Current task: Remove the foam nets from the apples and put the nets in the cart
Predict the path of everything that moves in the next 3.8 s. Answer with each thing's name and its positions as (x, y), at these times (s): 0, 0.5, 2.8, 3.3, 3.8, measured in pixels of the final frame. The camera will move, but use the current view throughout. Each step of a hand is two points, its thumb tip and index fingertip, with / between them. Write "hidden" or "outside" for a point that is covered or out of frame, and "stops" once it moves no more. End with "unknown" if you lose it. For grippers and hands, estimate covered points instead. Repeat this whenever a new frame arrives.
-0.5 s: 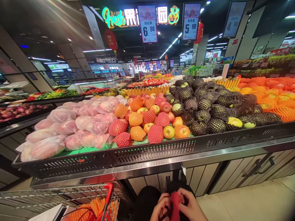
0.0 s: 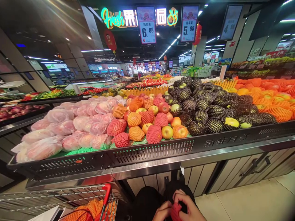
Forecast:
red foam net: (176, 212) (174, 211) (174, 209) (173, 209) (170, 205)
yellow apple: (167, 132) (167, 132) (172, 193) (171, 197) (163, 194)
right hand: (176, 212)/(178, 210) (179, 200)/(180, 199) (172, 197)/(167, 187) (171, 190)/(167, 191) (167, 201)/(171, 197)

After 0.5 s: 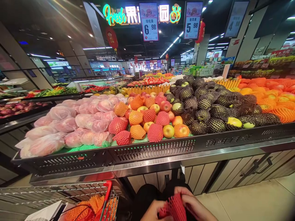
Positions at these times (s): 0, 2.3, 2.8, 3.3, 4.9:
red foam net: (174, 208) (174, 207) (173, 207) (171, 202) (171, 199)
yellow apple: (168, 131) (173, 191) (172, 194) (163, 191) (170, 201)
right hand: (179, 198)/(181, 196) (173, 194)/(168, 184) (172, 188)/(167, 189) (167, 199)/(171, 195) (165, 183)/(169, 185)

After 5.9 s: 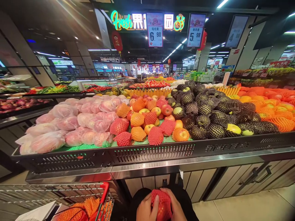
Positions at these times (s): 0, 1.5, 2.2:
red foam net: (161, 204) (170, 199) (176, 135)
yellow apple: (161, 206) (170, 202) (178, 136)
left hand: (156, 197)/(159, 199) (160, 201)/(160, 203) (138, 200)/(137, 207)
right hand: outside/(158, 190) (184, 200)/(172, 181) (169, 141)/(179, 127)

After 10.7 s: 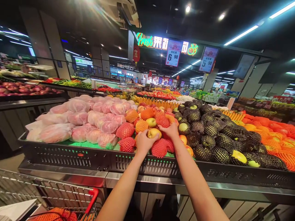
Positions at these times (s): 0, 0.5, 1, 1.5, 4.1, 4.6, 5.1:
orange foam net: (170, 122) (158, 127) (157, 126) (169, 139) hidden (221, 120) (157, 113)
yellow-red apple: (154, 133) (141, 130) (144, 132) (146, 128) hidden (220, 122) (157, 115)
left hand: (157, 134)/(151, 134) (133, 129)/(140, 133) (140, 134)/(141, 129) (152, 131)/(141, 122) (195, 110)/(187, 113) (209, 119)/(203, 132) (151, 114)/(149, 122)
right hand: (158, 125)/(163, 118) (154, 141)/(152, 127) (154, 134)/(155, 124) (166, 131)/(162, 130) unknown

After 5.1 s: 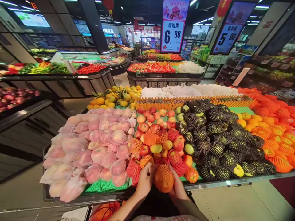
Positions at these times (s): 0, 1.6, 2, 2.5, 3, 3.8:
orange foam net: (164, 178) (160, 106) (172, 111) stops
yellow-red apple: (164, 179) (160, 106) (172, 112) stops
bare red apple: (171, 121) (171, 111) (188, 115) (194, 138) (178, 143) (179, 142)
apple in pink-red net: (173, 134) (173, 134) (173, 134) (174, 135) (161, 105) (160, 107)
left hand: (157, 165)/(155, 173) (164, 108)/(158, 107) (171, 116)/(173, 110) (172, 141)/(177, 134) (165, 109)/(160, 103) (162, 117)/(160, 112)
right hand: (170, 168)/(164, 166) (170, 114)/(171, 110) (192, 113)/(189, 110) (193, 139)/(194, 135) (167, 137)/(168, 130) (202, 121)/(214, 113)

